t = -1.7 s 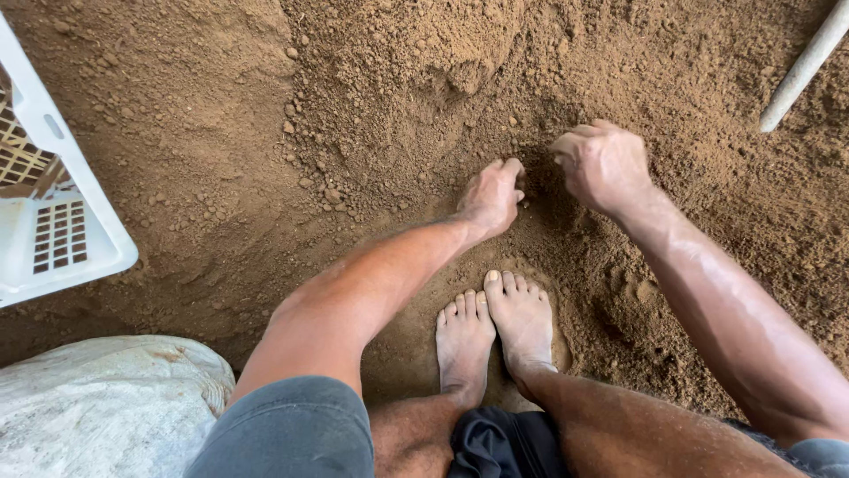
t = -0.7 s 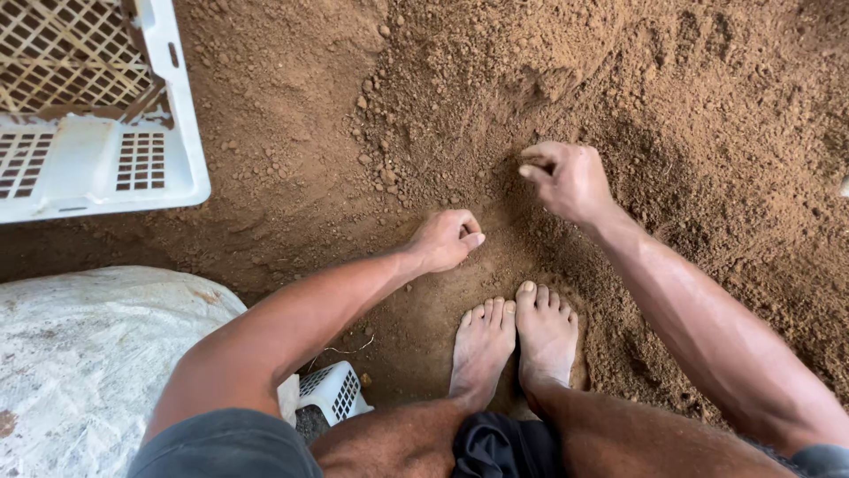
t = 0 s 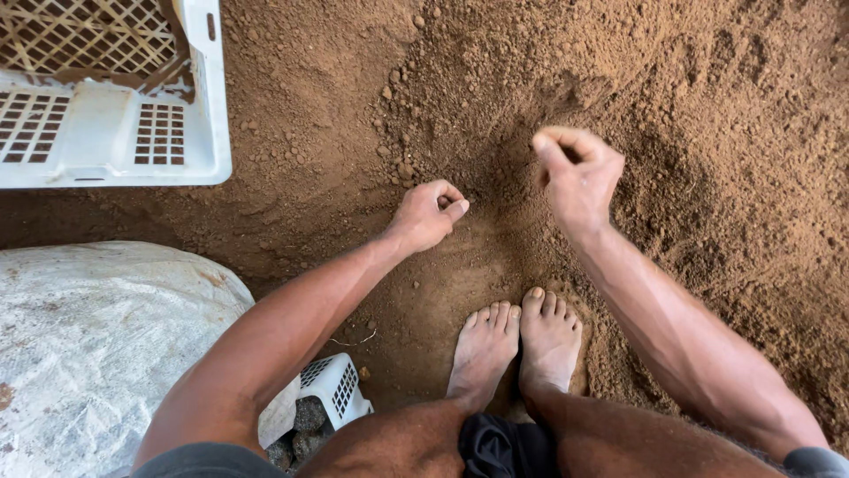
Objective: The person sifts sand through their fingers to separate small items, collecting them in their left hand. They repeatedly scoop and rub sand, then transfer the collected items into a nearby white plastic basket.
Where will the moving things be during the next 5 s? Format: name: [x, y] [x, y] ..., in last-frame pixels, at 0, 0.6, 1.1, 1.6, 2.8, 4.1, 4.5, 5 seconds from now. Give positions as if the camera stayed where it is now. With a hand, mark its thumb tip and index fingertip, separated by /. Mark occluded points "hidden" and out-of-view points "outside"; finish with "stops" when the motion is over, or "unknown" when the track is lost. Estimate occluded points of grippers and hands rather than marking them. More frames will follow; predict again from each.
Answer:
left hand: [466, 206]/[459, 206] [461, 208]/[457, 207] [451, 197]/[448, 206] [506, 172]/[499, 211] [588, 144]/[559, 177] [602, 143]/[626, 188] [569, 151]/[552, 190] [535, 139]/[517, 174]
right hand: [537, 139]/[533, 135] [537, 158]/[531, 159] [490, 222]/[488, 221] [546, 207]/[548, 208] [844, 125]/[817, 121] [645, 203]/[636, 192] [688, 114]/[691, 88] [636, 140]/[653, 82]

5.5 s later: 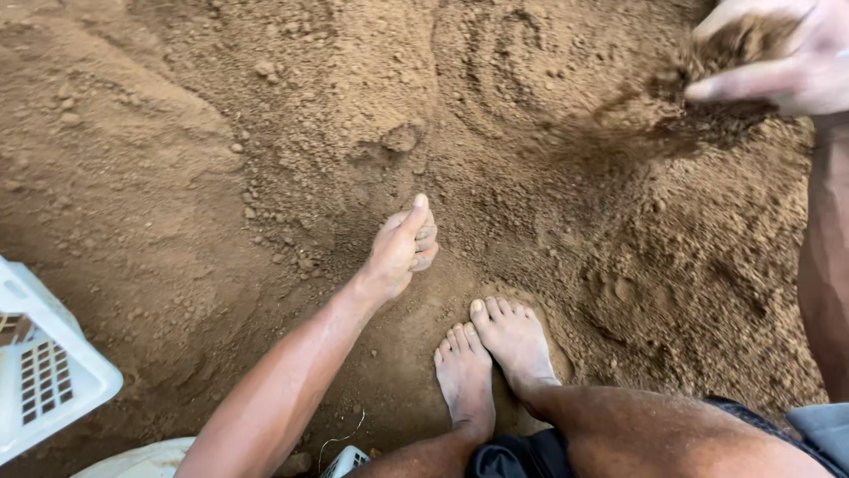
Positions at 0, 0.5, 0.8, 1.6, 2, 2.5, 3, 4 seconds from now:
left hand: [421, 198]/[417, 234] [444, 191]/[435, 227] [452, 186]/[442, 224] [449, 187]/[439, 224] [436, 189]/[432, 227] [427, 193]/[427, 230] [432, 189]/[446, 219] [433, 203]/[447, 225]
right hand: [680, 87]/[673, 61] [787, 76]/[772, 79] [745, 136]/[725, 134] [656, 108]/[640, 104] [557, 115]/[542, 115] [515, 108]/[516, 107] [501, 118]/[507, 122] [508, 115]/[503, 109]

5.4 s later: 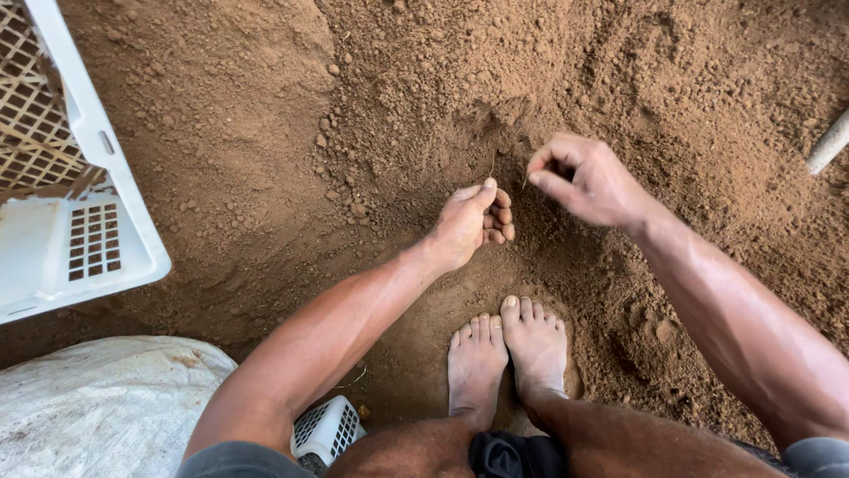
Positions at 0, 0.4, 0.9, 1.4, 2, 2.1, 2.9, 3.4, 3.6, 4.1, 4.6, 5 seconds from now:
small bunch of thin root bits: [525, 181] [521, 170] [516, 156] [531, 164] [524, 166] hidden hidden hidden hidden hidden hidden hidden
left hand: [491, 180]/[506, 204] [512, 176]/[512, 207] [506, 169]/[493, 200] [519, 173]/[503, 205] [516, 174]/[500, 206] [514, 173]/[499, 205] [516, 173]/[502, 203] [518, 173]/[503, 204] [518, 172]/[506, 202] [526, 167]/[514, 197] [531, 162]/[523, 192] [530, 163]/[525, 194]
right hand: [536, 178]/[538, 179] [586, 122]/[590, 119] [623, 125]/[615, 85] [505, 318]/[509, 298] [506, 318]/[509, 296] [507, 319]/[510, 299] [544, 250]/[547, 236] [686, 57]/[682, 47] [669, 32]/[671, 20] [646, 14]/[649, 12] [624, 31]/[621, 31] [595, 40]/[597, 43]

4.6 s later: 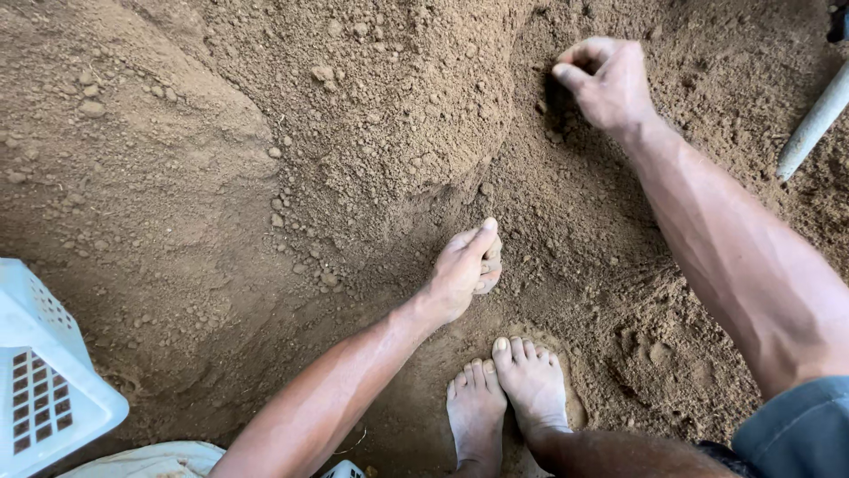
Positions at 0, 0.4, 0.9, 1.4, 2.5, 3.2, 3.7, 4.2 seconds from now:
small bunch of thin root bits: hidden hidden [498, 243] [531, 210] outside hidden hidden hidden
left hand: [489, 223]/[486, 255] [489, 224]/[489, 256] [483, 214]/[511, 240] [519, 220]/[513, 252] outside [721, 205]/[787, 110] [486, 311]/[482, 299] [478, 262]/[457, 260]
right hand: [562, 67]/[559, 67] [534, 80]/[537, 81] [522, 239]/[515, 236] [558, 248]/[557, 250] outside [789, 171]/[765, 173] outside [540, 139]/[524, 127]

